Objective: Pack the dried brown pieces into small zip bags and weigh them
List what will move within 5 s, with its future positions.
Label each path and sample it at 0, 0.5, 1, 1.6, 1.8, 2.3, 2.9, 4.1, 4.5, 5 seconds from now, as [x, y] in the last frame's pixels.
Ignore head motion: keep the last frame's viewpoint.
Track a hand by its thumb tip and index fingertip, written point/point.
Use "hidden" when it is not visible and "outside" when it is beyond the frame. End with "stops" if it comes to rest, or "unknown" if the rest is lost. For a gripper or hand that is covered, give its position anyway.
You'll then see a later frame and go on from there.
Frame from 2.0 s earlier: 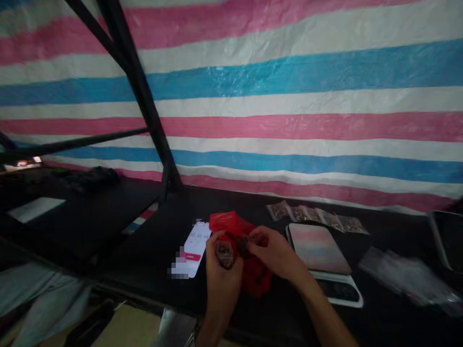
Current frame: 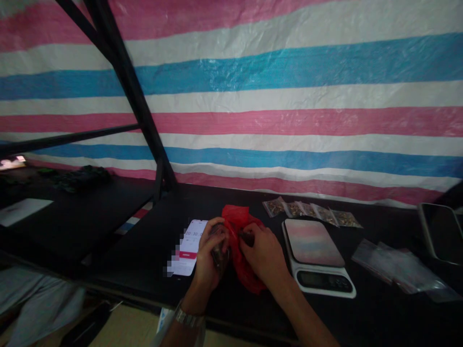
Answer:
small clear zip bag of brown pieces: [219, 251] [217, 244] [214, 245] [238, 239] [241, 248] [310, 238] [313, 236] [311, 238] [289, 278] [228, 270]
left hand: [226, 231]/[223, 222] [233, 239]/[216, 222] [227, 255]/[206, 225] [225, 240]/[224, 224] [230, 237]/[236, 233] [245, 283]/[271, 272] [262, 266]/[277, 267] unknown
right hand: [244, 239]/[243, 235] [245, 230]/[244, 229] [239, 246]/[235, 239] [251, 233]/[242, 238] [252, 230]/[245, 236] [321, 222]/[318, 231] [342, 213]/[333, 215] [310, 219]/[307, 223] [276, 258]/[279, 264] [248, 234]/[249, 233]

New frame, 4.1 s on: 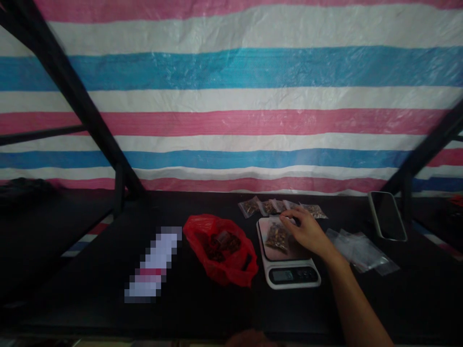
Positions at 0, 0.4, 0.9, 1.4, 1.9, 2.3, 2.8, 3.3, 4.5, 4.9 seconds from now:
small clear zip bag of brown pieces: [279, 236] [239, 291] [190, 286] [192, 271] [199, 265] [199, 262] [189, 266] [276, 234] [281, 239] [281, 239]
small clear scoop cup: [224, 239] [224, 239] [219, 242] [222, 235] [209, 242] [213, 236] [219, 238] [224, 239] stops
right hand: [280, 216]/[279, 220] [236, 266]/[239, 272] [220, 240]/[220, 238] [223, 228]/[227, 226] [208, 251]/[207, 237] [213, 237]/[216, 231] [207, 262]/[204, 261] [285, 214]/[286, 219] [254, 246]/[235, 224] [266, 247]/[240, 230]

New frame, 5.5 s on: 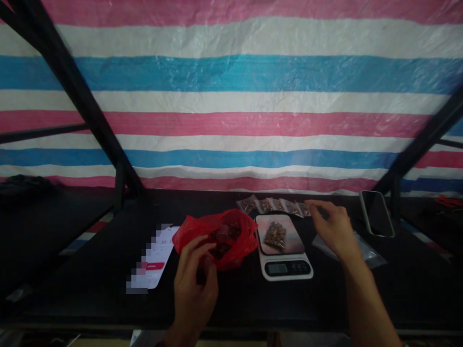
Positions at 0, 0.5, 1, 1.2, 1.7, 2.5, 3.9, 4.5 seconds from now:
small clear zip bag of brown pieces: [276, 234] [276, 234] [275, 224] [270, 222] [211, 247] hidden [279, 232] [282, 233]
left hand: [207, 255]/[215, 246] [214, 271]/[230, 273] [223, 276]/[235, 273] [230, 272]/[226, 258] [222, 256]/[212, 236] unknown

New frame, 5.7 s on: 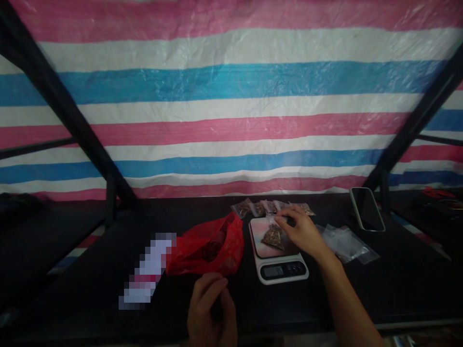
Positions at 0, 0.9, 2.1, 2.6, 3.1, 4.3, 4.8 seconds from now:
small clear zip bag of brown pieces: [274, 235] [178, 287] [165, 281] [164, 280] [163, 279] [171, 280] [192, 276]
small clear scoop cup: hidden [213, 252] [214, 255] [210, 256] [213, 251] [211, 248] [198, 256]
left hand: [217, 284]/[224, 280] [197, 278]/[198, 272] [188, 272]/[189, 282] unknown
right hand: [277, 215]/[277, 216] [217, 242]/[217, 245] [211, 253]/[212, 253] [209, 257]/[208, 259] [215, 243]/[214, 249] [213, 245]/[214, 246] [196, 262]/[194, 260]

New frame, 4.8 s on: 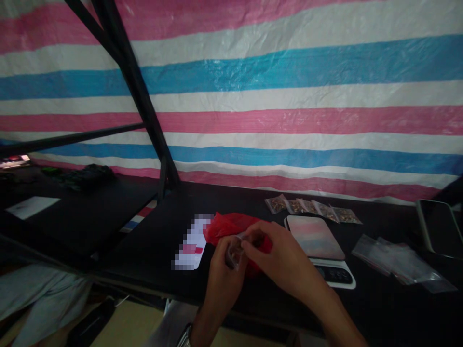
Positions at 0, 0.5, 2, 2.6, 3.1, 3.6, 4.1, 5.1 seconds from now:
small clear zip bag of brown pieces: [234, 254] [233, 253] [307, 231] [307, 231] [307, 228] [313, 217] [275, 252] [271, 262]
small clear scoop cup: [242, 238] [241, 235] [255, 233] [255, 233] [255, 233] [255, 233] hidden hidden
left hand: [247, 246]/[243, 246] [243, 244]/[241, 244] [255, 261]/[263, 248] [243, 247]/[249, 243] [250, 253]/[260, 254] [275, 267]/[287, 265] [271, 242]/[273, 245] [267, 255]/[271, 254]
right hand: [245, 242]/[243, 241] [242, 243]/[240, 241] [336, 213]/[328, 215] [332, 211]/[323, 215] [324, 215]/[319, 214] [325, 209]/[319, 202] [271, 223]/[265, 211] [261, 235]/[257, 231]

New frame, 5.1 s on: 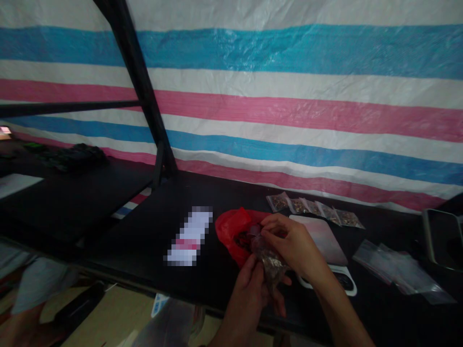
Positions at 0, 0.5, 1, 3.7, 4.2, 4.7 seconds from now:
small clear zip bag of brown pieces: [270, 263] [270, 258] [297, 238] [321, 235] [317, 254] [297, 244]
left hand: [269, 257]/[270, 254] [267, 256]/[261, 244] [263, 255]/[259, 235] [309, 285]/[329, 284] [318, 244]/[314, 244] [292, 239]/[299, 236]
right hand: [263, 235]/[258, 230] [273, 233]/[270, 228] [316, 224]/[317, 220] [343, 220]/[339, 214] [337, 228]/[333, 234] [313, 231]/[311, 226]

